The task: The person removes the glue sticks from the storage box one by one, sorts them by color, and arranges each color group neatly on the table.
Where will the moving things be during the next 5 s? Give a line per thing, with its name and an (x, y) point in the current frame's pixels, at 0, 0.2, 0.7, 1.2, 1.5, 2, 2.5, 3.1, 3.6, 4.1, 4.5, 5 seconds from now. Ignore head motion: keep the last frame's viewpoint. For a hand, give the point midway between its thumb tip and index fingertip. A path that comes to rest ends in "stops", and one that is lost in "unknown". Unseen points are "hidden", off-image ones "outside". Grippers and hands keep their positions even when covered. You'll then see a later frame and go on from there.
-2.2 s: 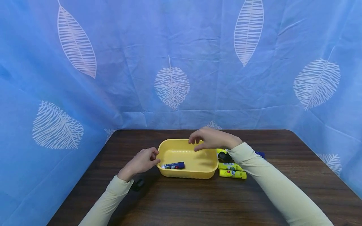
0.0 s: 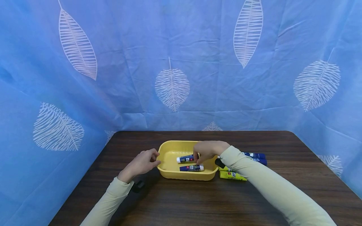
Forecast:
blue glue stick with white base: (187, 159) (190, 156) (200, 148) (222, 148) (242, 151) (262, 161) (263, 170) (262, 172) (262, 173) (263, 173) (261, 179) (261, 179)
right hand: (203, 164) (206, 159) (216, 152) (237, 149) (256, 151) (276, 162) (277, 169) (276, 172) (275, 173) (275, 171) (265, 159) (232, 149)

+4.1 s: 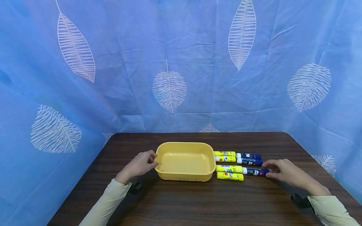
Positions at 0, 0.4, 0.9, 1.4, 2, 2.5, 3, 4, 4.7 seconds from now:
blue glue stick with white base: hidden hidden hidden hidden hidden hidden (188, 170) (217, 146) (248, 157)
right hand: (270, 171) (261, 159) (228, 149) (197, 155) (188, 169) (190, 172) (190, 171) (220, 146) (249, 156)

